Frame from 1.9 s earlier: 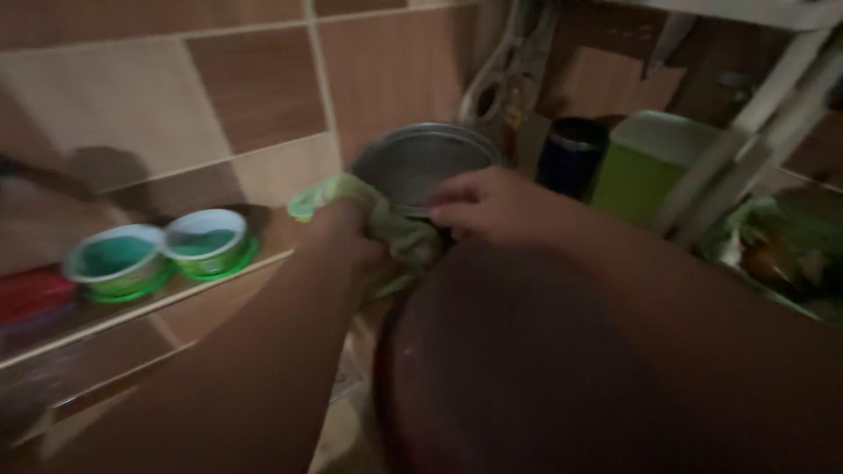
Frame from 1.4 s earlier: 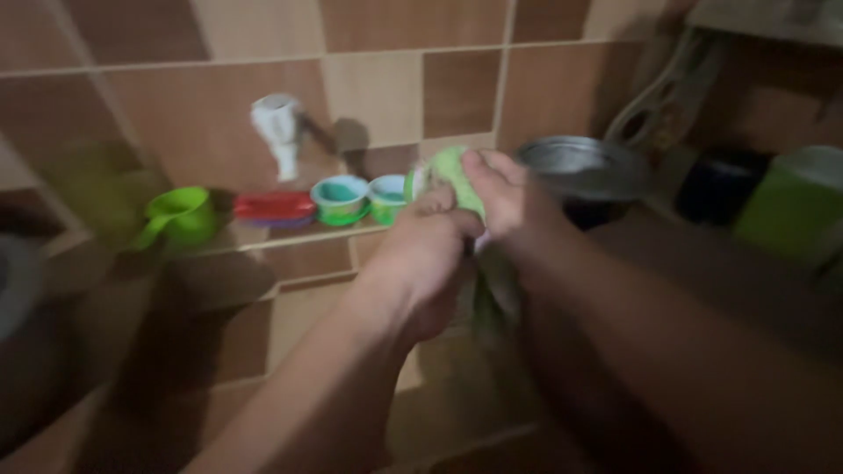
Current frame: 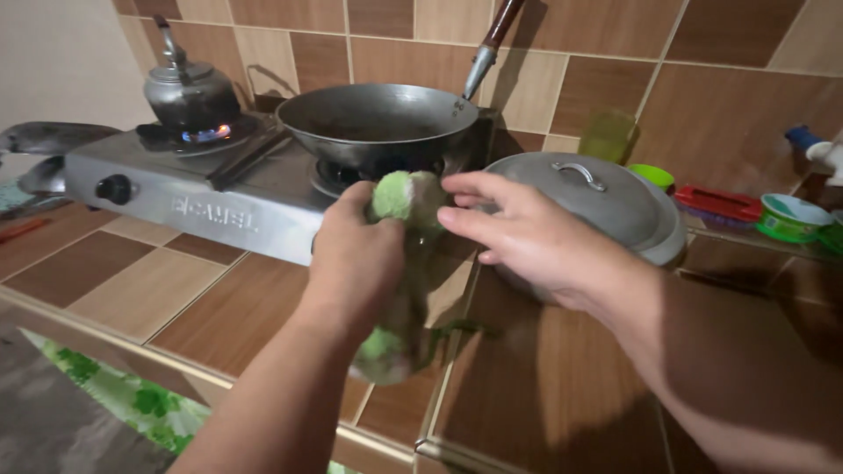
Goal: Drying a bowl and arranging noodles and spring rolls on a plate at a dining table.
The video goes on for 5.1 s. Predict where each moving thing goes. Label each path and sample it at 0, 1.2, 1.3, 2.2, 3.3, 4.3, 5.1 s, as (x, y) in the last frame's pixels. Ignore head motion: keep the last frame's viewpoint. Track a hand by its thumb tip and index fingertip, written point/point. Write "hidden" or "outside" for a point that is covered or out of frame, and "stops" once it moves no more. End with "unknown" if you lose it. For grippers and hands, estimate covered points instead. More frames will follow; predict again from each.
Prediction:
green cloth: (402, 263) (505, 292) stops
left hand: (389, 223)/(386, 187) (597, 166)/(559, 157) (617, 165)/(588, 157) outside unknown
right hand: (447, 214)/(446, 187) (607, 158)/(558, 153) (639, 154)/(585, 147) outside unknown

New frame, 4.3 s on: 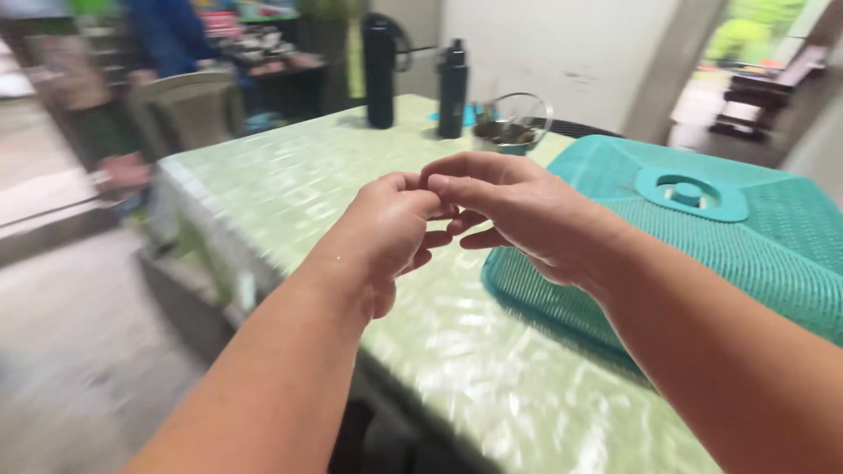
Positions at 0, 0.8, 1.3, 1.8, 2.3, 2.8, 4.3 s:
gold spoon: hidden hidden hidden (494, 125) outside hidden outside
left hand: (449, 194)/(459, 190) (471, 116)/(481, 106) (467, 105)/(478, 99) (499, 128)/(512, 134) outside unknown
right hand: (438, 180)/(421, 181) (464, 104)/(464, 108) (460, 97)/(461, 87) (484, 181)/(502, 134) outside unknown

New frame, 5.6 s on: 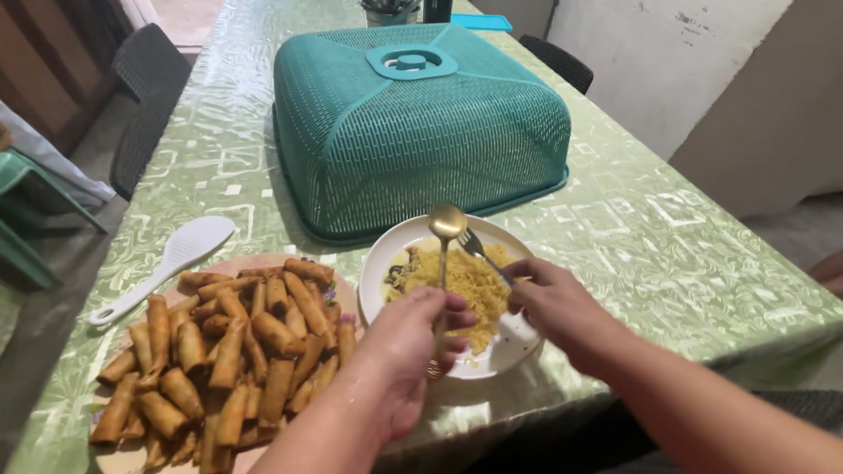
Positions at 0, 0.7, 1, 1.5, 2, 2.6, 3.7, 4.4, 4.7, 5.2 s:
gold spoon: (443, 276) (450, 284) (452, 251) (448, 275) (430, 225) (459, 256) (451, 221) (387, 246) (447, 234) (482, 212)
silver fork: (493, 265) (431, 274) (371, 273) (335, 331) (334, 351) (362, 271) (359, 269) (380, 310) (373, 304) (345, 264)
yellow noodles: (461, 290) (461, 290) (461, 290) (409, 299) (415, 292) (425, 285) (419, 288) (411, 287) (417, 282) (424, 273)
left hand: (439, 293)/(459, 307) (452, 313)/(473, 329) (376, 322)/(385, 316) (309, 333)/(311, 349) (305, 358)/(313, 351) (333, 280)/(346, 277) (332, 282)/(344, 275) (371, 333)/(382, 327) (353, 309)/(362, 302) (313, 268)/(326, 268)
right hand: (513, 297)/(504, 276) (448, 292)/(438, 308) (474, 269)/(469, 282) (471, 276)/(461, 278) (453, 225)/(438, 224) (487, 252)/(473, 247) (479, 225)/(472, 223) (396, 230)/(390, 239) (469, 221)/(459, 224) (509, 211)/(500, 210)

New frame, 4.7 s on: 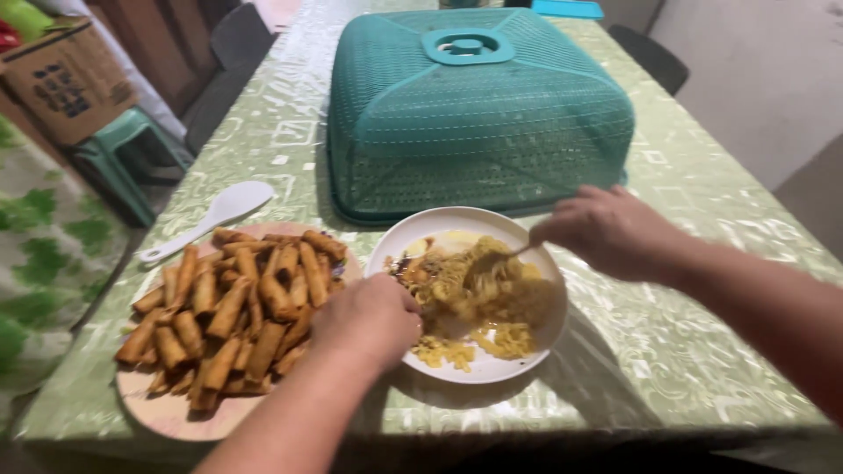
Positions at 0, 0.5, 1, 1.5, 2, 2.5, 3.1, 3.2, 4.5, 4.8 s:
gold spoon: (516, 252) (560, 232) (521, 265) (544, 262) (511, 282) (506, 256) (499, 221) (483, 221) (493, 250) (517, 265)
silver fork: (428, 320) (403, 275) (416, 287) (393, 275) (430, 304) (406, 291) (405, 316) (415, 331) (412, 359) (406, 307)
yellow noodles: (477, 300) (485, 293) (479, 299) (488, 302) (480, 306) (481, 310) (470, 316) (469, 315) (467, 312) (474, 306)
left hand: (407, 318)/(417, 312) (373, 273)/(385, 274) (393, 289)/(400, 281) (363, 273)/(377, 272) (396, 310)/(411, 306) (378, 311)/(399, 308) (369, 330)/(381, 321) (389, 342)/(397, 333) (382, 366)/(406, 359) (386, 314)/(402, 308)
right hand: (543, 241)/(531, 242) (592, 235)/(581, 232) (552, 271)/(528, 263) (578, 273)/(563, 256) (544, 289)/(515, 280) (538, 263)/(510, 259) (529, 216)/(516, 217) (510, 212)/(500, 214) (528, 246)/(509, 247) (549, 270)/(528, 261)

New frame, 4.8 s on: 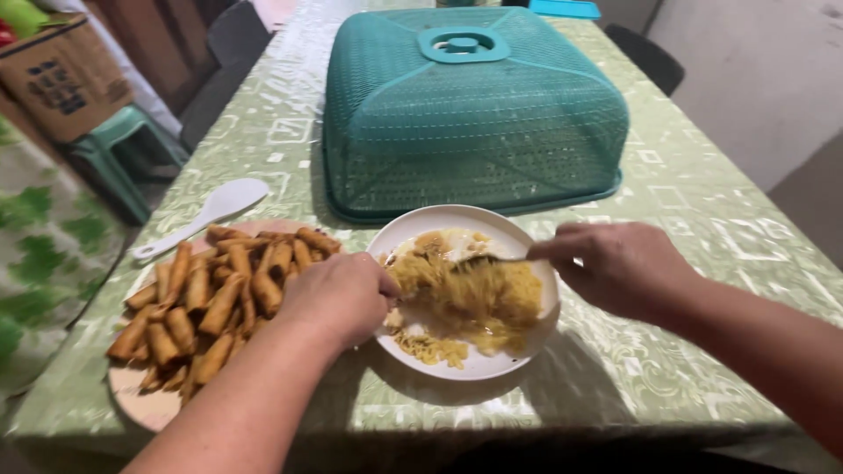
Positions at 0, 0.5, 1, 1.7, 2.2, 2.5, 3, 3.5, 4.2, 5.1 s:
gold spoon: (511, 259) (527, 244) (525, 242) (497, 212) (515, 265) (554, 236) (519, 259) (506, 218) (520, 255) (537, 279)
silver fork: (402, 298) (419, 256) (388, 304) (390, 304) (387, 328) (415, 318) (429, 276) (427, 258) (424, 234) (407, 296)
yellow noodles: (468, 298) (479, 295) (471, 289) (464, 293) (462, 302) (476, 295) (461, 289) (444, 290) (461, 256) (465, 302)
left hand: (381, 303)/(398, 299) (392, 264)/(410, 263) (354, 310)/(368, 312) (348, 311)/(371, 306) (356, 331)/(375, 327) (384, 317)/(403, 317) (401, 280)/(424, 276) (342, 287)/(357, 283) (396, 232)/(420, 234) (371, 299)/(388, 297)
right hand: (543, 264)/(523, 256) (562, 259)/(534, 244) (568, 242)/(533, 238) (518, 204)/(504, 208) (538, 244)/(522, 251) (593, 233)/(575, 240) (556, 272)/(537, 261) (531, 217)/(521, 216) (551, 267)/(537, 255) (584, 286)/(538, 271)

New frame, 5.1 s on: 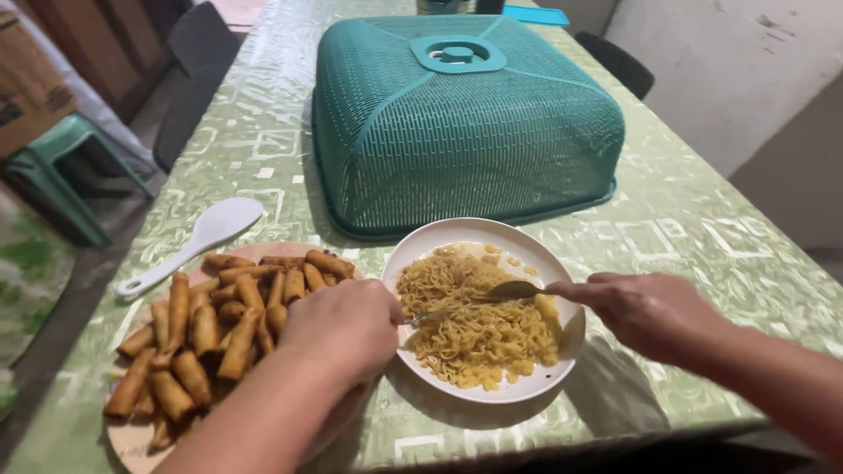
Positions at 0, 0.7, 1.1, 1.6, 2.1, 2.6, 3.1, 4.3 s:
gold spoon: (544, 291) (512, 282) (544, 286) (550, 285) (538, 269) (509, 262) (567, 241) (542, 231)
silver fork: (419, 319) (494, 392) (440, 334) (458, 311) (442, 341) (445, 339) (443, 340) (443, 327)
yellow noodles: (477, 320) (501, 340) (499, 322) (505, 318) (492, 319) (497, 314) (504, 315) (500, 321)
left hand: (383, 325)/(398, 321) (469, 410)/(482, 398) (417, 352)/(431, 341) (429, 326)/(445, 312) (411, 357)/(420, 360) (413, 358)/(422, 358) (403, 346)/(414, 350) (406, 341)/(419, 331)
right hand: (592, 296)/(544, 282) (529, 272)/(510, 278) (579, 289)/(552, 283) (601, 304)/(549, 279) (596, 287)/(542, 269) (551, 280)/(508, 268) (603, 249)/(575, 244) (569, 230)/(553, 230)

